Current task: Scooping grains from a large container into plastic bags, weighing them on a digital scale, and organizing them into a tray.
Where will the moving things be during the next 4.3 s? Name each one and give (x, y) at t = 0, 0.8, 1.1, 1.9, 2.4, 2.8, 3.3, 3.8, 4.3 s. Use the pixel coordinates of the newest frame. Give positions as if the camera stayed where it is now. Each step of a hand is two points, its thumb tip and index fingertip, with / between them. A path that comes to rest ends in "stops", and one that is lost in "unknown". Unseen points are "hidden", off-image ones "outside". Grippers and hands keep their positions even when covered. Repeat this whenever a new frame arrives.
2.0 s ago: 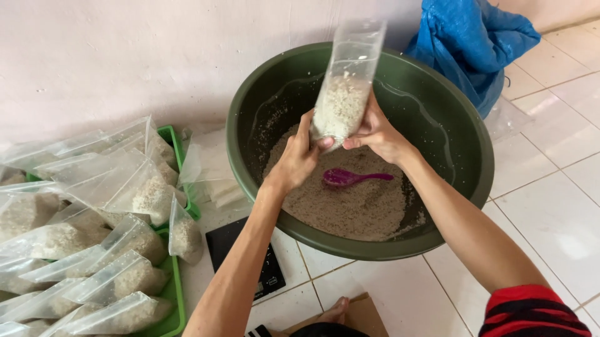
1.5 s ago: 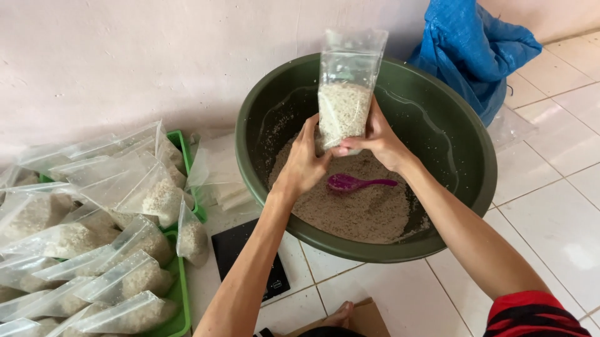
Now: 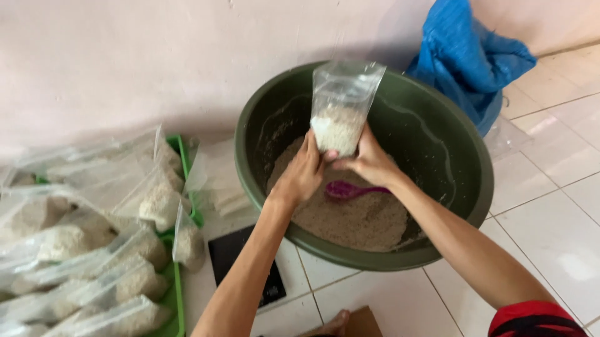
clear plastic bag of grains: (342, 110) (336, 121) (268, 161) (241, 246) (242, 247) (241, 248) (241, 248) (237, 250) (223, 208)
left hand: (332, 152)/(317, 125) (308, 147)/(300, 116) (227, 206)/(198, 170) (220, 273)/(217, 256) (214, 274)/(207, 255) (205, 278)/(205, 261) (201, 281)/(207, 265) (205, 283)/(201, 271) (203, 285)/(196, 273)
right hand: (326, 171)/(347, 112) (322, 180)/(334, 120) (262, 230)/(256, 171) (238, 276)/(240, 251) (246, 281)/(246, 248) (260, 272)/(259, 230) (263, 271)/(260, 229) (233, 283)/(243, 244) (205, 253)/(229, 200)

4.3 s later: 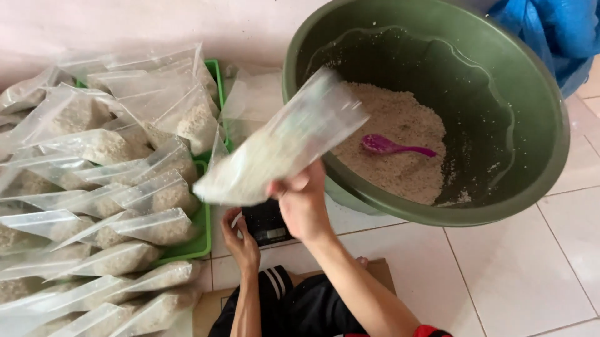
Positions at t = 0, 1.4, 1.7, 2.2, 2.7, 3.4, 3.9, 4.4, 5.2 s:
clear plastic bag of grains: (277, 145) (334, 110) (321, 111) (291, 133) (270, 193) stops
left hand: (238, 219)/(233, 207) (242, 218)/(241, 208) (242, 219)/(241, 209) (243, 221)/(237, 214) (255, 219)/(241, 201) (255, 219)/(255, 199) (241, 221)/(231, 200) (238, 219)/(227, 204) (246, 217)/(233, 207)
right hand: (258, 186)/(284, 137) (323, 130)/(334, 116) (313, 132)/(321, 119) (275, 177)/(301, 130) (267, 216)/(281, 188) (276, 228)/(278, 185) (305, 210)/(292, 176) (305, 211)/(295, 175) (271, 214)/(283, 190)

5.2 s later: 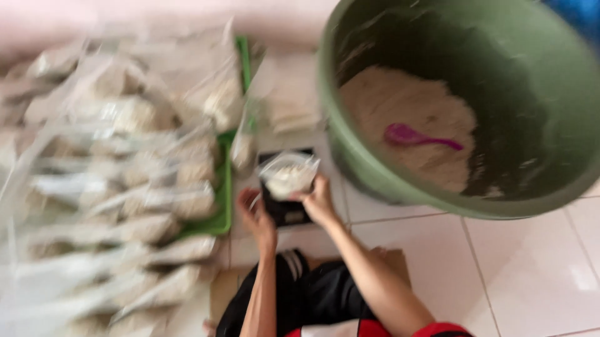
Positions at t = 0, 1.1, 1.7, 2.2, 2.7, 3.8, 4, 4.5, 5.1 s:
clear plastic bag of grains: (289, 175) (362, 90) (288, 174) (290, 175) (290, 176) (288, 172) stops
left hand: (261, 200)/(247, 190) (263, 206)/(252, 192) (293, 199)/(262, 178) (296, 204)/(273, 177) (286, 205)/(258, 177) (256, 201)/(251, 184) (252, 201)/(247, 185) (253, 200)/(248, 186) (284, 184)/(265, 162)
right hand: (286, 199)/(298, 175) (337, 132)/(378, 87) (283, 197)/(300, 167) (288, 201)/(295, 167) (293, 210)/(301, 166) (317, 193)/(314, 168) (319, 191)/(315, 167) (319, 190)/(314, 168) (292, 183)/(302, 157)

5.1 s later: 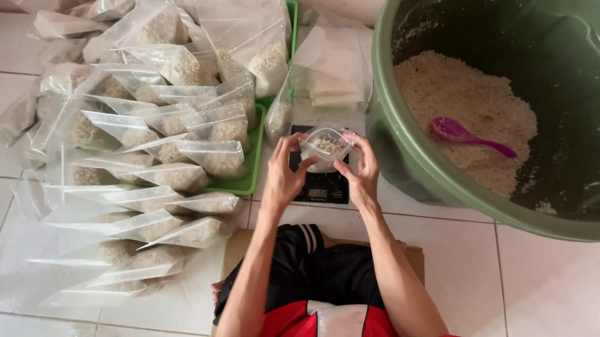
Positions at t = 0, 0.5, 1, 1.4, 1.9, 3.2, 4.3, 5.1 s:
clear plastic bag of grains: (324, 150) (322, 157) (321, 157) (323, 157) (324, 159) (320, 153) (273, 160) (273, 160)
left hand: (321, 159)/(307, 133) (313, 152)/(307, 147) (305, 149)/(306, 150) (312, 156)/(310, 144) (308, 148)/(312, 150) (312, 147)/(309, 143) (444, 54)/(473, 6) (564, 7)/outside
right hand: (329, 160)/(345, 135) (339, 148)/(343, 147) (338, 146)/(341, 151) (331, 146)/(337, 146) (329, 148)/(335, 151) (352, 141)/(351, 139) (512, 38)/(506, 38) outside

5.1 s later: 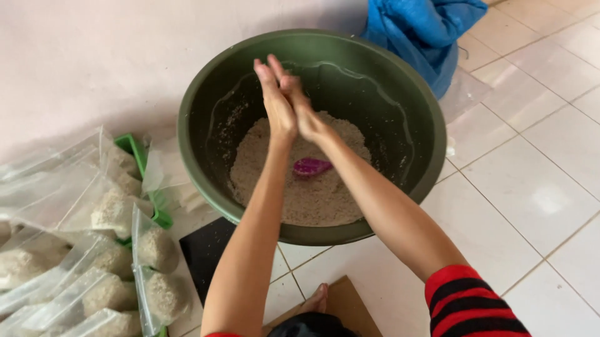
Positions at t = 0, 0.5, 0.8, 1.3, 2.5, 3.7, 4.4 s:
clear plastic zip bag: hidden hidden hidden hidden (178, 241) (156, 321) (202, 308)
left hand: (280, 81)/(274, 61) (216, 97)/(222, 109) (166, 193)/(167, 193) (203, 191)/(188, 189) (184, 285)/(180, 272) (238, 301)/(148, 302) (254, 306)/(189, 288)
right hand: (287, 73)/(268, 55) (271, 112)/(286, 127) (263, 151)/(248, 132) (266, 158)/(256, 146) (271, 153)/(262, 139) (214, 303)/(208, 307) (231, 321)/(231, 300)

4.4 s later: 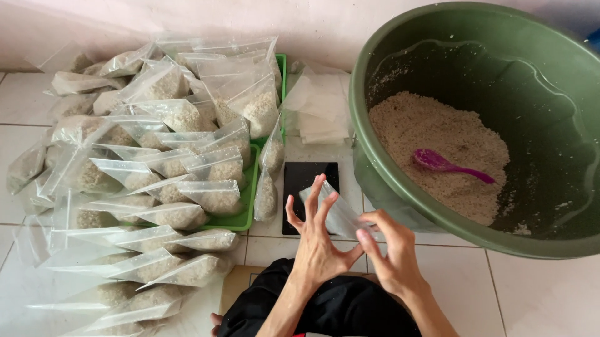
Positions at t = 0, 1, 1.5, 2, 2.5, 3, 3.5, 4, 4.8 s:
clear plastic zip bag: (333, 213) (328, 221) (434, 144) (448, 88) (443, 80) (448, 78) (460, 98) (460, 114) (453, 118)
purple plastic scoop: (446, 165) (446, 165) (446, 165) (446, 165) (452, 142) (412, 157) (453, 175) (567, 127) (562, 64)
left hand: (367, 239)/(338, 191) (348, 251)/(331, 226) (452, 173)/(464, 128) (445, 121)/(444, 55) (450, 110)/(436, 49) (453, 107)/(439, 45) (454, 133)/(465, 63) (442, 152)/(473, 80) (440, 143)/(443, 91)
right hand: (358, 235)/(356, 221) (358, 238)/(349, 208) (489, 185)/(519, 148) (491, 141)/(493, 144) (460, 154)/(471, 151) (418, 156)/(420, 161) (465, 180)/(466, 193) (596, 134)/outside (546, 71)/(577, 82)

